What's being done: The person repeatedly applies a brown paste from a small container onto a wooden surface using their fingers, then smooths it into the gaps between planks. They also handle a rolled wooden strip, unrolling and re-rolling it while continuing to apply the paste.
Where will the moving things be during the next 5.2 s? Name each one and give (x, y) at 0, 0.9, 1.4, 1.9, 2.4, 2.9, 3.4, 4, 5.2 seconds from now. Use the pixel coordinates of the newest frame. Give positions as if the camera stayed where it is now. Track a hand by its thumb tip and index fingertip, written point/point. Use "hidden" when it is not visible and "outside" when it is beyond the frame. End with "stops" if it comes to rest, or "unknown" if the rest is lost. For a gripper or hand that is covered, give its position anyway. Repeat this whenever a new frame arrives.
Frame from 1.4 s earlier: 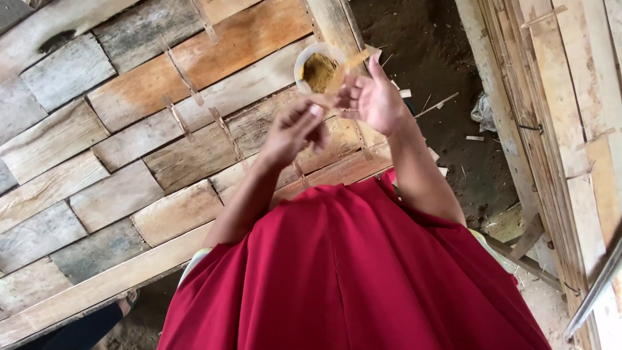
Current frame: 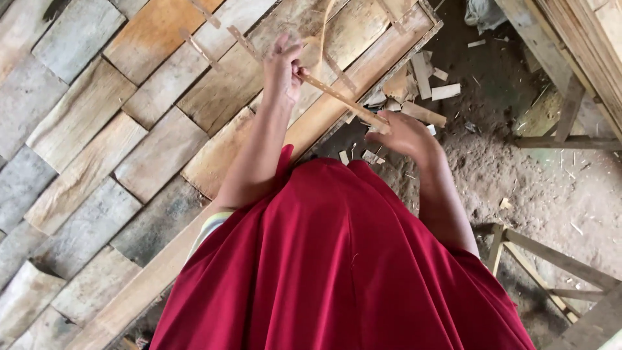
perforated brown paper tape strip: (340, 99) (346, 159) (300, 140) (279, 129) (281, 125) (271, 127) (272, 129) (266, 119) (261, 119)
left hand: (302, 46)/(287, 34) (355, 131)/(361, 132) (278, 110)/(291, 89) (265, 115)/(283, 86) (267, 105)/(275, 104) (244, 102)/(250, 93) (259, 109)/(261, 85) (252, 104)/(251, 103) (240, 98)/(241, 97)
right hand: (363, 135)/(381, 112) (347, 117)/(347, 104) (300, 148)/(300, 151) (283, 141)/(282, 136) (290, 141)/(295, 142) (292, 149)/(295, 153) (276, 139)/(275, 108) (276, 129)/(278, 134) (268, 131)/(271, 140)

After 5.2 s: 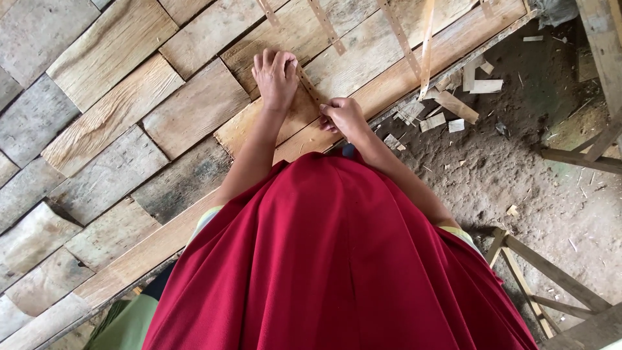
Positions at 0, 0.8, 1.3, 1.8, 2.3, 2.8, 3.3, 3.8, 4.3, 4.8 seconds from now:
perforated brown paper tape strip: (313, 91) (310, 91) (314, 100) (319, 104) (319, 105) (323, 107) (319, 103) (313, 96) (317, 105) (317, 105)
left hand: (292, 63)/(294, 62) (294, 67)/(299, 60) (310, 80)/(302, 60) (317, 85)/(300, 58) (327, 103)/(297, 60) (337, 119)/(311, 69) (329, 112)/(313, 67) (335, 115)/(293, 70) (336, 120)/(296, 71) (339, 130)/(308, 69)
right hand: (319, 107)/(321, 118) (316, 106)/(319, 117) (320, 110)/(322, 117) (325, 115)/(328, 126) (323, 116)/(328, 131) (339, 130)/(332, 134) (326, 108)/(324, 114) (303, 77)/(330, 23) (303, 75)/(328, 13) (322, 123)/(340, 76)

